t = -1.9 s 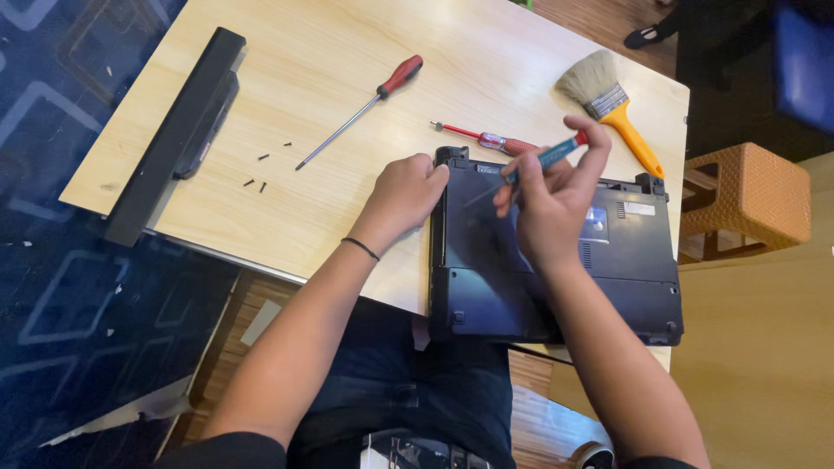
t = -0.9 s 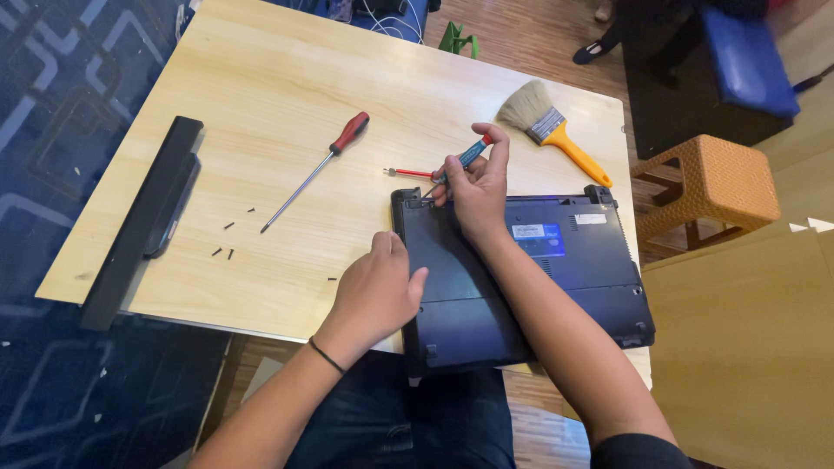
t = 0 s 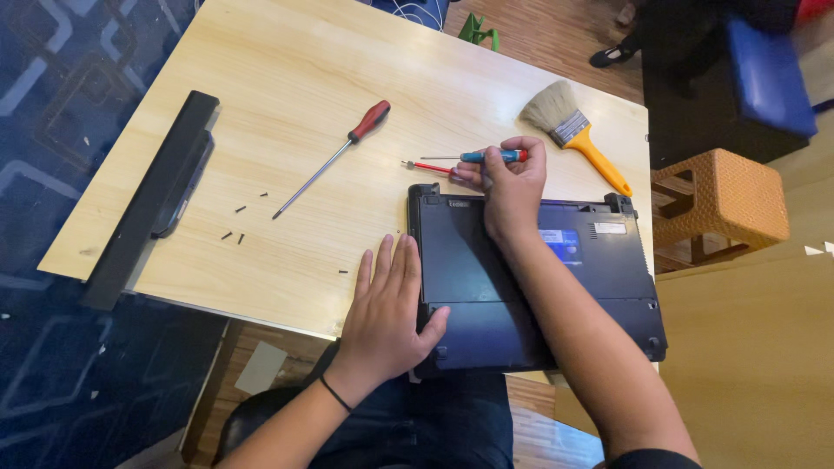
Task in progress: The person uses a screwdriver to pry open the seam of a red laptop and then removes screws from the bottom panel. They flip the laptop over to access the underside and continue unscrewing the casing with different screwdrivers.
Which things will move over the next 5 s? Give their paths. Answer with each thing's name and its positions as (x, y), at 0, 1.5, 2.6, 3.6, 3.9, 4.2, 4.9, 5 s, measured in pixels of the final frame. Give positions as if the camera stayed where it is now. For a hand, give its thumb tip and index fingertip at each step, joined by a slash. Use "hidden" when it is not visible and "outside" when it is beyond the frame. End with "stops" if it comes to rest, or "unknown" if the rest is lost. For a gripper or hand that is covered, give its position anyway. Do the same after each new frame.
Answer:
black laptop: (534, 280) (533, 285) (529, 287) (504, 279) (505, 281) (509, 282) (502, 283) (503, 279)
red tester screwdriver with clear neck: (450, 171) (527, 173) (713, 315) (631, 342) (634, 343) (640, 374) (636, 372) (643, 366)
left hand: (448, 311)/(415, 244) (333, 244)/(333, 241) (467, 367)/(460, 305) (430, 362)/(432, 289) (438, 350)/(438, 294) (453, 358)/(452, 285) (557, 369)/(579, 317) (556, 371)/(579, 320)
right hand: (491, 147)/(509, 140) (521, 187)/(519, 173) (692, 324)/(686, 321) (601, 363)/(637, 365) (607, 360)/(636, 362) (609, 382)/(630, 335) (604, 373)/(631, 328) (609, 374)/(636, 329)

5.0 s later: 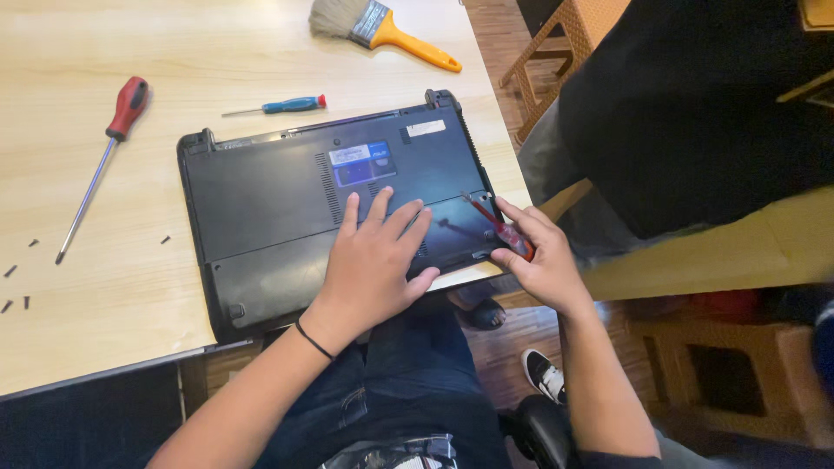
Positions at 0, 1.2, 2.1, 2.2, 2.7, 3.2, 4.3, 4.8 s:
red tester screwdriver with clear neck: (504, 232) (506, 216) (502, 231) (499, 229) (503, 234) (516, 244) (514, 214) (509, 223)
left hand: (431, 275)/(429, 216) (434, 270)/(448, 235) (439, 272)/(443, 222) (435, 271)/(445, 225) (434, 272)/(456, 224) (436, 263)/(452, 223) (438, 263)/(455, 227) (353, 131)/(335, 139)
right hand: (489, 253)/(495, 199) (497, 244)/(501, 225) (479, 261)/(487, 198) (477, 260)/(489, 199) (475, 253)/(496, 212) (483, 249)/(511, 214) (496, 233)/(499, 198) (486, 247)/(500, 204)

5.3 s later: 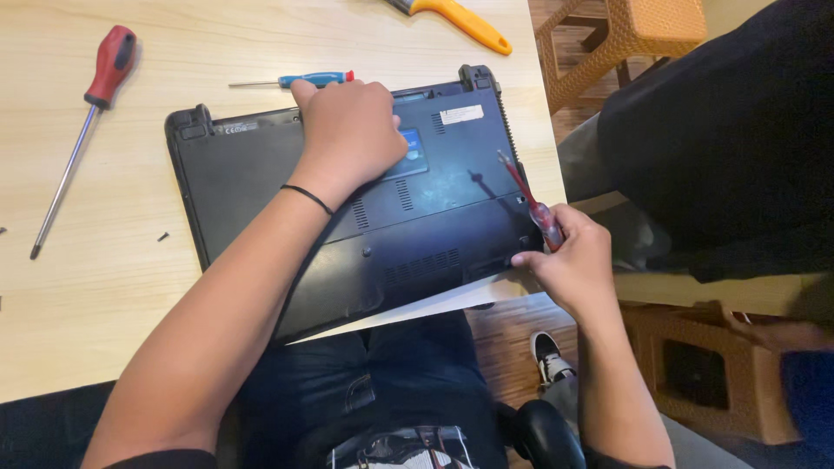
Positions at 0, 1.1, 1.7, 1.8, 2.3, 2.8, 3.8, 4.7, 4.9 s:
red tester screwdriver with clear neck: (538, 212) (521, 184) (439, 150) (364, 122) (212, 88) (163, 259) (166, 283) (177, 307) (183, 290)
left hand: (388, 132)/(378, 138) (466, 218)/(452, 114) (366, 140)/(382, 124) (272, 111)/(295, 120) (168, 118)/(188, 115) (198, 121)/(218, 128) (186, 299)/(203, 297) (147, 328)/(211, 309) (196, 300)/(195, 305)
right hand: (513, 261)/(543, 243) (515, 211)/(520, 197) (419, 165)/(439, 142) (355, 140)/(373, 103) (187, 76)/outside (178, 265)/(163, 227) (162, 311)/(156, 317) (242, 288)/(202, 296) (241, 295)/(190, 293)

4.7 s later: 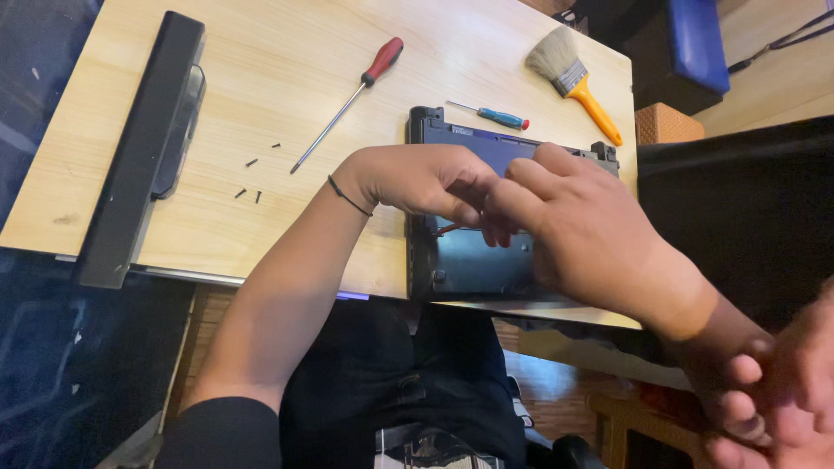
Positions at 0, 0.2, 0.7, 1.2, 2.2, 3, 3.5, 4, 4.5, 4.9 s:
red tester screwdriver with clear neck: (480, 224) (474, 216) (491, 215) (474, 212) (473, 196) (489, 203) (470, 218) (488, 225) (499, 225) (501, 225)
left hand: (477, 229)/(503, 233) (463, 229)/(481, 229) (492, 240)/(493, 212) (470, 224)/(471, 206) (460, 163)/(480, 151) (472, 223)/(480, 226) (427, 229)/(440, 238) (420, 219)/(433, 233) (417, 223)/(432, 236) (431, 229)/(432, 232)
right hand: (532, 224)/(504, 221) (524, 230)/(494, 217) (529, 213)/(512, 202) (494, 230)/(477, 209) (511, 191)/(472, 199) (486, 197)/(551, 205) (483, 199)/(539, 196) (512, 221)/(556, 210) (532, 222)/(562, 207) (534, 228)/(562, 209)

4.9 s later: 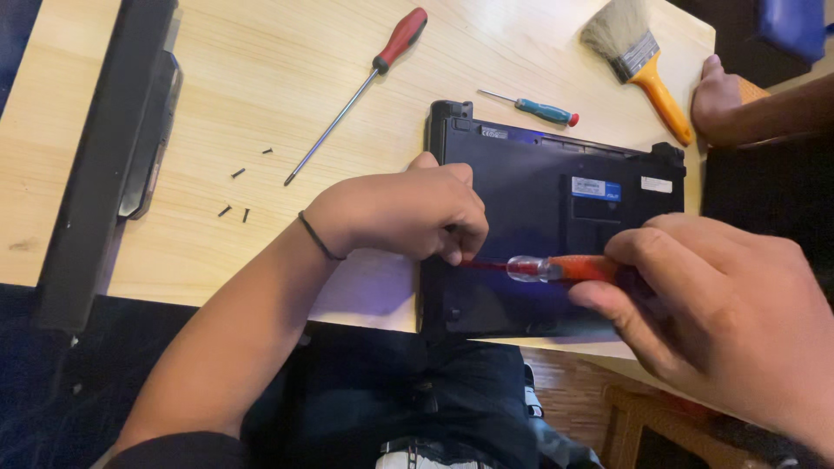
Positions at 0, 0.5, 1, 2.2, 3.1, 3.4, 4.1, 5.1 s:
red tester screwdriver with clear neck: (537, 270) (542, 303) (532, 269) (490, 261) (515, 276) hidden hidden (534, 258)
left hand: (451, 256)/(451, 261) (376, 86)/(388, 97) (307, 76)/(329, 75) (376, 74)/(374, 73) (520, 289)/(519, 312) (500, 282)/(496, 291) (504, 284)/(496, 285) (506, 272)/(515, 269)
right hand: (581, 292)/(620, 269) (603, 318)/(602, 307) (588, 275)/(580, 271) (504, 247)/(591, 280) (501, 266)/(573, 293) (497, 257)/(554, 279) (526, 280)/(525, 273) (562, 255)/(538, 279)

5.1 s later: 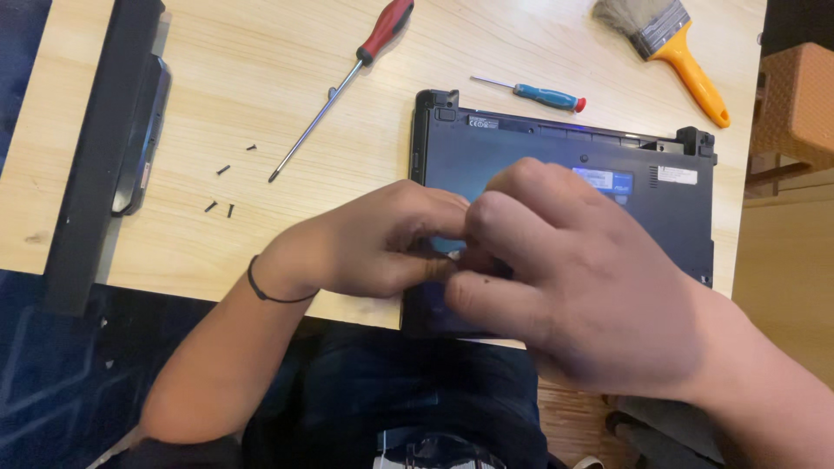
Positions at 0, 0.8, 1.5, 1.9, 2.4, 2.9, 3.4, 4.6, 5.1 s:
red tester screwdriver with clear neck: (459, 258) (409, 183) (520, 199) (553, 62) (527, 39) (477, 46) stops
long screwdriver with red and black handle: (344, 86) (344, 86) (344, 86) (344, 86) (354, 82) (407, 65) (545, 149) (541, 237) (486, 268)
left hand: (463, 269)/(473, 267) (425, 263)/(445, 205) (482, 235)/(497, 211) (302, 64)/(312, 52) (345, 102)/(333, 97) (387, 94)/(376, 91) (422, 149)/(447, 150) (338, 120)/(339, 125) (370, 99)/(372, 100)
right hand: (501, 254)/(476, 280) (531, 185)/(512, 186) (522, 219)/(568, 176) (613, 80)/(652, 62) (555, 68)/(550, 31) (499, 42)/outside (766, 57)/(740, 15) (739, 219)/(715, 231) (516, 233)/(530, 263)

